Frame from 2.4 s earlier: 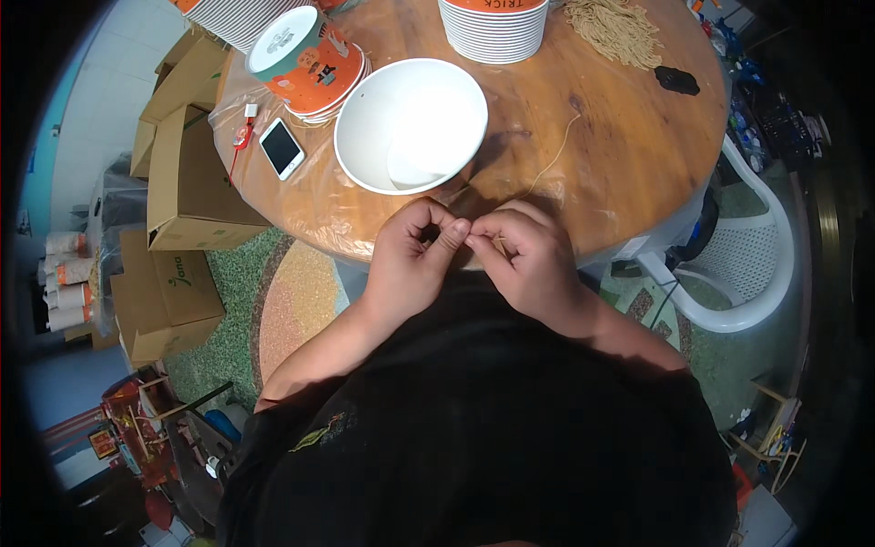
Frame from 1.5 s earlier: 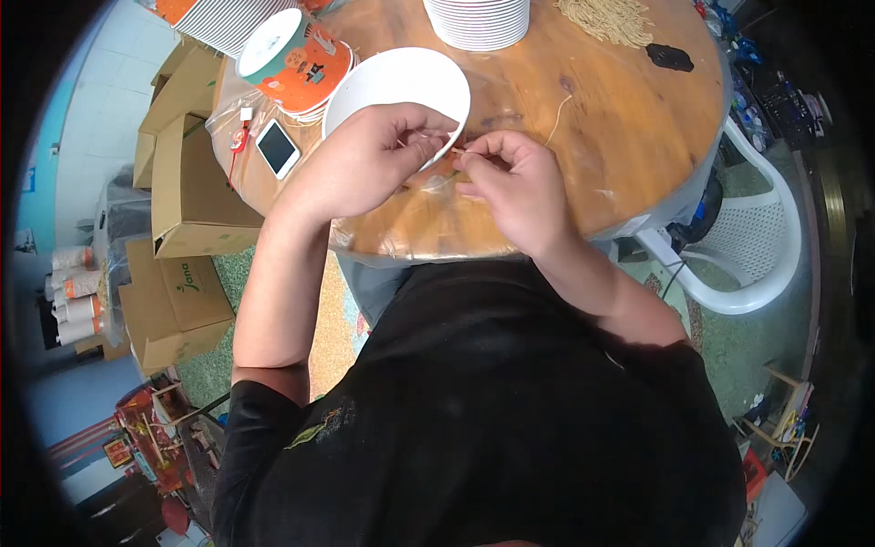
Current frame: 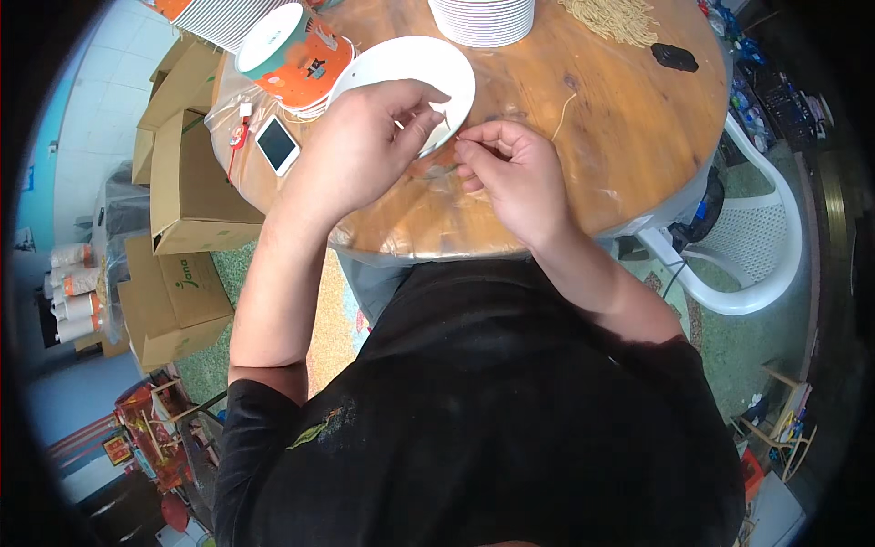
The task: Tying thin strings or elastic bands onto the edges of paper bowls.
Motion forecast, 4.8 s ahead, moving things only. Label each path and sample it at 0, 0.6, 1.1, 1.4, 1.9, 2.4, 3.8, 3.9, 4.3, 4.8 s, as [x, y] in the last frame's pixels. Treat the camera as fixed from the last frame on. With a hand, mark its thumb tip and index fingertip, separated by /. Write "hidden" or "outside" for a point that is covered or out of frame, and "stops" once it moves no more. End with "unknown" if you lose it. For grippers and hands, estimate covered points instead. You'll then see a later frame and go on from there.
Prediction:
orange paper bowl with white interior: [403, 96] [397, 98] [401, 90] [414, 92] [423, 95] [435, 90] [446, 85] stops
thin beige string: [481, 145] [478, 141] [478, 142] [468, 151] [484, 131] [491, 125] [516, 120] [516, 118] [516, 120] [514, 112]
left hand: [432, 118]/[431, 108] [448, 137]/[443, 129] [444, 125]/[443, 112] [442, 119]/[438, 108] [464, 144]/[470, 138] [477, 136]/[473, 127] [493, 117]/[493, 122] [494, 116]/[493, 119] [496, 116]/[493, 118] [500, 118]/[499, 115]
right hand: [459, 143]/[457, 142] [458, 139]/[452, 139] [458, 139]/[455, 136] [471, 148]/[468, 142] [510, 127]/[514, 121] [508, 110]/[502, 101] [513, 134]/[520, 123] [510, 133]/[517, 120] [513, 132]/[519, 121] [508, 118]/[505, 118]

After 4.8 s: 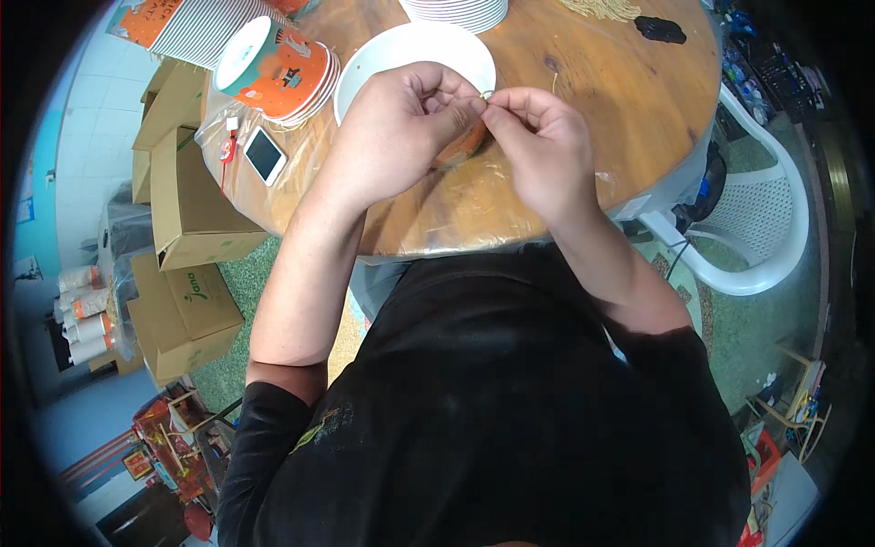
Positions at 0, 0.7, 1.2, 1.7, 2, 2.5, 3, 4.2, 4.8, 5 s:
thin beige string: [489, 100] [488, 117] [490, 117] [489, 118] [483, 109] [477, 109] [496, 107] [482, 122] [489, 108] [487, 110]
left hand: [474, 107]/[474, 105] [478, 129]/[469, 114] [484, 129]/[471, 116] [479, 125]/[473, 115] [468, 110]/[465, 105] [464, 104]/[464, 100] [450, 131]/[467, 122] [481, 98]/[475, 104] [477, 93]/[483, 86] [478, 92]/[486, 86]
right hand: [483, 106]/[481, 107] [499, 109]/[502, 124] [506, 109]/[502, 120] [501, 113]/[495, 126] [488, 118]/[495, 99] [492, 112]/[496, 108] [509, 97]/[514, 91] [489, 140]/[489, 130] [485, 126]/[482, 124] [482, 123]/[478, 124]

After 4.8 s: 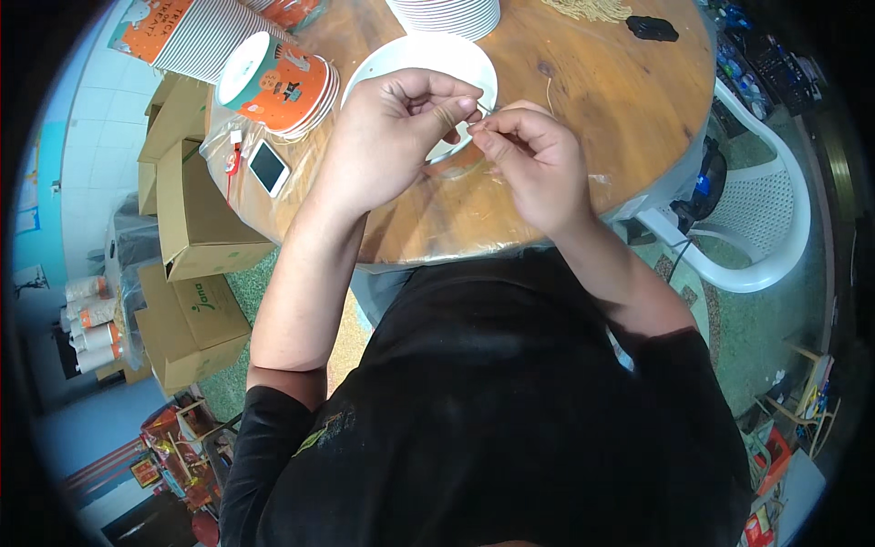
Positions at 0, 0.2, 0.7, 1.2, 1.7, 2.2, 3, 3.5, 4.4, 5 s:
orange paper bowl with white interior: [418, 89] [419, 90] [417, 90] [417, 91] [417, 92] [418, 94] [418, 93] [411, 91] [454, 97] [414, 131]
thin beige string: [481, 116] [479, 118] [475, 122] [481, 120] [470, 117] [469, 128] [487, 123] [500, 168] [493, 209] [474, 137]
left hand: [468, 102]/[474, 95] [468, 101]/[477, 95] [461, 126]/[471, 103] [461, 120]/[463, 122] [459, 120]/[463, 113] [460, 104]/[465, 96] [467, 120]/[476, 121] [455, 106]/[452, 114] [478, 183]/[483, 162] [328, 168]/[316, 145]
right hand: [478, 134]/[475, 132] [475, 132]/[471, 132] [476, 130]/[472, 133] [488, 125]/[495, 96] [476, 120]/[471, 104] [480, 126]/[470, 117] [479, 131]/[515, 142] [510, 169]/[530, 150] [499, 244]/[500, 244] [566, 124]/[573, 129]

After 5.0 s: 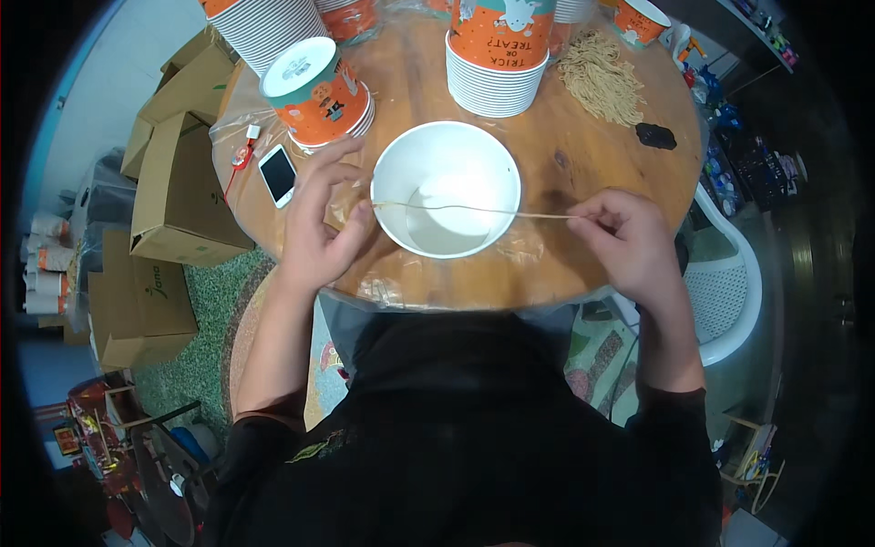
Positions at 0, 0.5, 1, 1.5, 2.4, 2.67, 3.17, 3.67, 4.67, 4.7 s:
orange paper bowl with white interior: [446, 190] [428, 176] [435, 172] [435, 172] [436, 162] stops
thin beige string: [499, 211] [501, 171] [490, 189] [422, 227] [495, 187] [495, 188] [505, 195] [504, 198] [492, 183] [491, 183]
left hand: [365, 202]/[361, 177] [381, 246]/[397, 216] [478, 290]/[476, 269] [449, 293]/[445, 282] [460, 202]/[477, 193] [457, 202]/[478, 192] [475, 210]/[496, 183] [483, 228]/[497, 208] [466, 196]/[482, 168] [465, 191]/[475, 166]
right hand: [578, 219]/[582, 223] [575, 197]/[559, 192] [534, 215]/[513, 217] [456, 306]/[446, 278] [496, 215]/[497, 215] [488, 215]/[491, 214] [496, 223]/[500, 220] [498, 228]/[501, 222] [488, 216]/[495, 211] [487, 215]/[493, 211]

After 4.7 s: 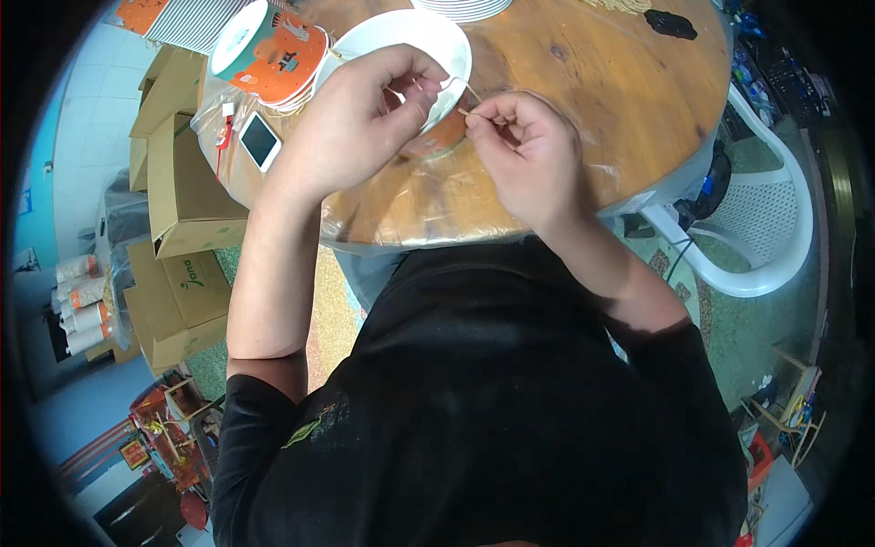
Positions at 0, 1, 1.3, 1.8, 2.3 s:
thin beige string: [468, 86] [464, 87] [467, 83] [454, 63] [462, 99]
left hand: [432, 100]/[439, 70] [439, 108]/[447, 98] [441, 105]/[440, 108] [428, 98]/[430, 93] [447, 98]/[437, 96]
right hand: [470, 124]/[478, 118] [457, 120]/[466, 114] [460, 116]/[466, 112] [489, 69]/[495, 68] [473, 105]/[469, 91]

